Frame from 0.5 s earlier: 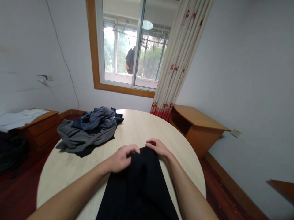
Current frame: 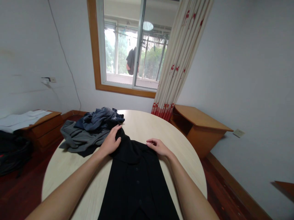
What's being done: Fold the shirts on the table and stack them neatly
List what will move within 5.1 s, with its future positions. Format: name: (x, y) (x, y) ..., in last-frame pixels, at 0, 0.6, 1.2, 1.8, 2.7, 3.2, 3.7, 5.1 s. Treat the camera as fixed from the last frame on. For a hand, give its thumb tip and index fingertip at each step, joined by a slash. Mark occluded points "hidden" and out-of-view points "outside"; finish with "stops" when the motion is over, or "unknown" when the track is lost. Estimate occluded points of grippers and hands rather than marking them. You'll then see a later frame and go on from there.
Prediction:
black polo shirt with striped sleeve: (137, 182) (135, 183) (137, 185) (137, 185) (153, 178) (150, 174) (149, 175) (151, 168)
left hand: (120, 137)/(122, 126) (129, 147)/(133, 142) (132, 150)/(134, 149) (144, 169)/(140, 164) (140, 171)/(142, 162) (119, 131)/(118, 133) (136, 162)/(139, 155) (140, 181)/(143, 176)
right hand: (146, 145)/(145, 143) (139, 152)/(138, 148) (142, 145)/(145, 147) (141, 155)/(140, 146) (165, 137)/(166, 135) (169, 136)/(172, 134) (167, 137)/(168, 135) (162, 139)/(164, 136)

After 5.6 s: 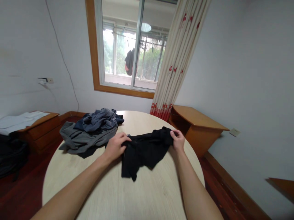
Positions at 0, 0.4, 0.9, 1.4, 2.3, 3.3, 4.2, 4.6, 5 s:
black polo shirt with striped sleeve: (145, 150) (132, 140) (129, 156) (133, 165) hidden (95, 115) (95, 115) (96, 114) (98, 120)
left hand: (123, 145)/(131, 142) (103, 130)/(99, 124) (116, 128)/(116, 129) (136, 151)/(138, 141) unknown
right hand: (171, 132)/(172, 131) (179, 132)/(180, 133) (145, 153)/(146, 135) (136, 145)/(137, 143) (145, 141)/(144, 140) (142, 147)/(142, 148) (142, 148)/(141, 149) (142, 148)/(141, 149) (142, 147)/(141, 145)

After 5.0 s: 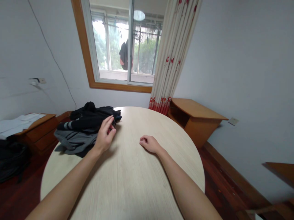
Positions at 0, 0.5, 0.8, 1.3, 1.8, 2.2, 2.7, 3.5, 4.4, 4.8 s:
black polo shirt with striped sleeve: (91, 119) (114, 131) (113, 132) (123, 137) (127, 130) (124, 128) (134, 135) (154, 165) (151, 161) (152, 161)
blue-gray shirt: (99, 122) (99, 122) (99, 122) (99, 122) (99, 122) (99, 122) (99, 122) (99, 122) (103, 107) (101, 117)
left hand: (114, 128)/(114, 117) (143, 172)/(155, 156) (128, 147)/(135, 140) (119, 135)/(122, 133) (120, 143)/(122, 141) (132, 143)/(132, 145) (126, 155)/(128, 148) (139, 152)/(140, 150) (103, 86)/(100, 84) (109, 116)/(105, 113)
right hand: (141, 142)/(140, 141) (139, 140)/(137, 128) (143, 134)/(139, 129) (152, 135)/(151, 127) (144, 148)/(143, 140) (158, 138)/(155, 137) (163, 132)/(162, 130) (157, 136)/(162, 133) stops

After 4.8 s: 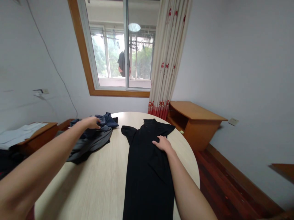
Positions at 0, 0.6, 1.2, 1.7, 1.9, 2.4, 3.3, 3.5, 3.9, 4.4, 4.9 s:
black polo shirt with striped sleeve: (149, 166) (147, 164) (141, 141) (141, 137) (141, 136) (140, 136) (140, 140) (141, 147) (143, 161) (141, 160) (140, 163)
left hand: (105, 123)/(101, 119) (140, 147)/(138, 141) (130, 128)/(124, 124) (127, 134)/(126, 131) (131, 150)/(130, 142) (133, 175)/(135, 164) (112, 148)/(113, 150) (107, 171)/(105, 172) (140, 159)/(140, 153) outside/(132, 191) (120, 204)/(119, 209)
right hand: (153, 141)/(157, 137) (150, 139)/(156, 134) (154, 129)/(156, 126) (170, 129)/(168, 129) (166, 135)/(165, 134) (151, 159)/(149, 154) (183, 145)/(183, 144) (191, 159)/(190, 157) (144, 156)/(144, 147) (163, 173)/(165, 174) (156, 179)/(157, 172)

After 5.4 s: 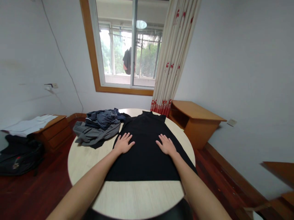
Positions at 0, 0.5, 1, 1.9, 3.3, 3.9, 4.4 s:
black polo shirt with striped sleeve: (146, 147) (147, 154) (150, 163) (148, 164) (146, 159) (148, 158) (148, 162)
left hand: (134, 143)/(132, 136) (129, 144)/(125, 138) (143, 159)/(137, 146) (130, 142)/(126, 136) (133, 128)/(132, 130) (143, 137)/(143, 138) (152, 139)/(152, 136)
right hand: (156, 142)/(159, 137) (168, 145)/(171, 140) (165, 150)/(169, 143) (166, 141)/(169, 137) (170, 131)/(172, 130) (173, 131)/(172, 129) (171, 129)/(169, 129)

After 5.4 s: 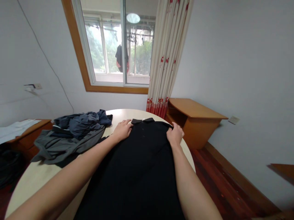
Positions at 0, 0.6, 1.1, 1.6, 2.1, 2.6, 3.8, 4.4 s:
black polo shirt with striped sleeve: (137, 168) (136, 175) (137, 174) (138, 170) (138, 169) (137, 171) (135, 165) (137, 148)
left hand: (130, 128)/(132, 126) (112, 136)/(111, 134) unknown
right hand: (170, 128)/(171, 124) (174, 137)/(174, 133) (174, 129)/(177, 129) (171, 133)/(171, 128) (176, 133)/(180, 126) (176, 136)/(178, 129) unknown

